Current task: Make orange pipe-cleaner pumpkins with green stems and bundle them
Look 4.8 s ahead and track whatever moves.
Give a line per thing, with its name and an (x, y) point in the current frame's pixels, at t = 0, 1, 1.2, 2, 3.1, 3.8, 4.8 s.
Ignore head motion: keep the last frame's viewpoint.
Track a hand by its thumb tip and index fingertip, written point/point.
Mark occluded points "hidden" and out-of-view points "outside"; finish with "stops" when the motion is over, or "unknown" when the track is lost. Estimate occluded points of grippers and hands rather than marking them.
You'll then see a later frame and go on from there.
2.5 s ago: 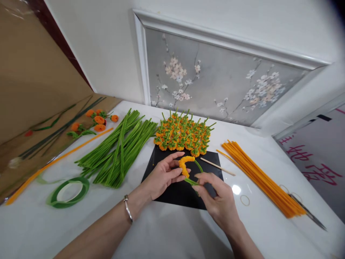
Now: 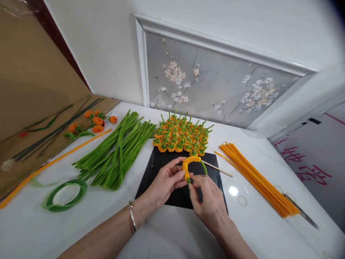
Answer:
orange pipe-cleaner pumpkin coil on a green stem: (188, 163) (189, 167) (187, 168) (187, 169) (186, 169) (190, 172) (196, 189)
left hand: (188, 171)/(186, 159) (190, 173)/(188, 162) (188, 173)/(188, 160) (190, 174)/(189, 170) (185, 169)/(184, 168) (189, 174)/(187, 172) (190, 180)/(198, 181)

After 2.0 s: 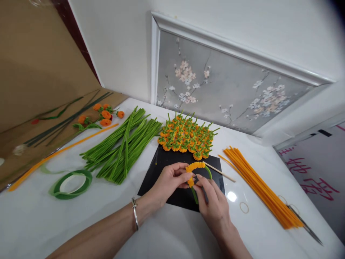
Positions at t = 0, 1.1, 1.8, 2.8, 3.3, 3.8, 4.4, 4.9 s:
orange pipe-cleaner pumpkin coil on a green stem: (192, 169) (191, 168) (194, 172) (199, 190) (194, 184) (194, 185) (192, 184) (199, 181)
left hand: (195, 174)/(193, 170) (191, 168)/(189, 168) (194, 173)/(191, 172) (194, 180)/(202, 182) (194, 183)/(197, 182) (197, 182)/(198, 181) (194, 179)/(200, 175) (191, 180)/(189, 186)
right hand: (198, 187)/(194, 178) (199, 189)/(193, 179) (195, 189)/(190, 180) (200, 180)/(197, 182) (200, 178)/(198, 183) (216, 171)/(215, 175) (209, 178)/(208, 168) (211, 178)/(205, 173)

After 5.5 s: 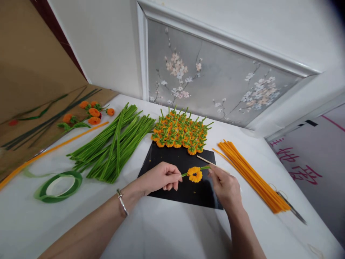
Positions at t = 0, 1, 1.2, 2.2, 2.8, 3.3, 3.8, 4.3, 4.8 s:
orange pipe-cleaner pumpkin coil on a green stem: (195, 174) (192, 178) (193, 178) (191, 173) (185, 170) (186, 169) (187, 169) (187, 168) (189, 170)
left hand: (183, 177)/(181, 183) (187, 176)/(184, 175) (189, 177)/(186, 178) (188, 174)/(187, 170) (187, 174)/(187, 171) (189, 176)/(188, 171) (190, 177)/(190, 173) (191, 173)/(189, 171) (191, 177)/(190, 174)
right hand: (212, 171)/(207, 167) (194, 183)/(189, 169) (193, 183)/(188, 173) (197, 177)/(192, 176) (196, 178)/(190, 177) (195, 178)/(190, 180) (190, 174)/(192, 177) (192, 177)/(195, 167) (190, 175)/(192, 172)

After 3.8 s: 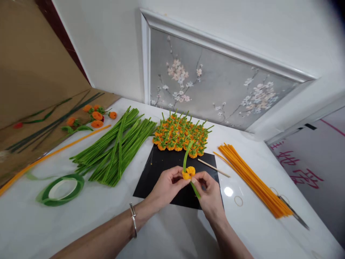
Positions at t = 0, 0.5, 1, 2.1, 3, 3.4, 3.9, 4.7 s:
orange pipe-cleaner pumpkin coil on a green stem: (189, 173) (189, 171) (191, 174) (189, 176) (185, 184) (182, 180) (183, 175) (185, 180)
left hand: (192, 180)/(191, 177) (193, 176)/(190, 174) (193, 181)/(192, 177) (193, 182)/(191, 171) (194, 195)/(198, 175) (187, 183)/(193, 179) (189, 178)/(191, 172) (192, 187)/(193, 166)
right hand: (192, 177)/(194, 181) (194, 180)/(197, 170) (192, 179)/(194, 175) (192, 183)/(192, 179) (196, 179)/(194, 182) (198, 182)/(196, 186) (205, 180)/(203, 183) (197, 184)/(189, 177)

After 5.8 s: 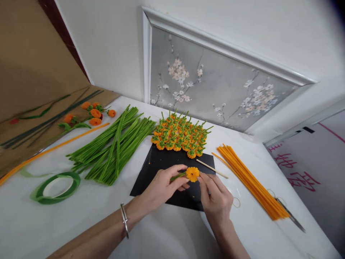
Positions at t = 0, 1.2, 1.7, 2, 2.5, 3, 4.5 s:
orange pipe-cleaner pumpkin coil on a green stem: (192, 174) (191, 177) (190, 176) (195, 185) (199, 185) (196, 181) (189, 178)
left hand: (188, 179)/(190, 168) (185, 179)/(187, 184) (184, 176)/(186, 177) (188, 182)/(188, 186) (189, 181)/(188, 182) (191, 191)/(190, 196) (186, 176)/(189, 168)
right hand: (202, 179)/(197, 174) (201, 179)/(196, 177) (189, 188)/(190, 167) (188, 187)/(186, 182) (191, 185)/(194, 185) (189, 184)/(189, 177) (200, 177)/(197, 177)

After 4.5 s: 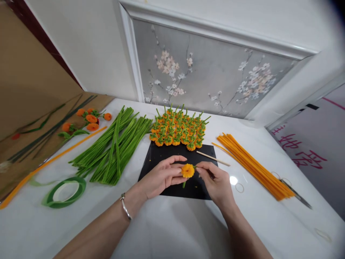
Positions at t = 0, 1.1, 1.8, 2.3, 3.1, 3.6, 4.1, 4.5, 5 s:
left hand: (184, 169)/(187, 161) (186, 176)/(187, 168) (183, 166)/(187, 165) (184, 175)/(192, 166) (187, 173)/(194, 167) (188, 173)/(193, 165) (190, 176)/(193, 168) (186, 172)/(190, 165) (186, 177)/(194, 169)
right hand: (199, 168)/(196, 169) (199, 172)/(188, 175) (196, 176)/(188, 175) (194, 175)/(186, 175) (195, 172)/(189, 172) (195, 171)/(190, 172) (193, 168)/(194, 174) (199, 172)/(194, 174) (188, 174)/(183, 179)

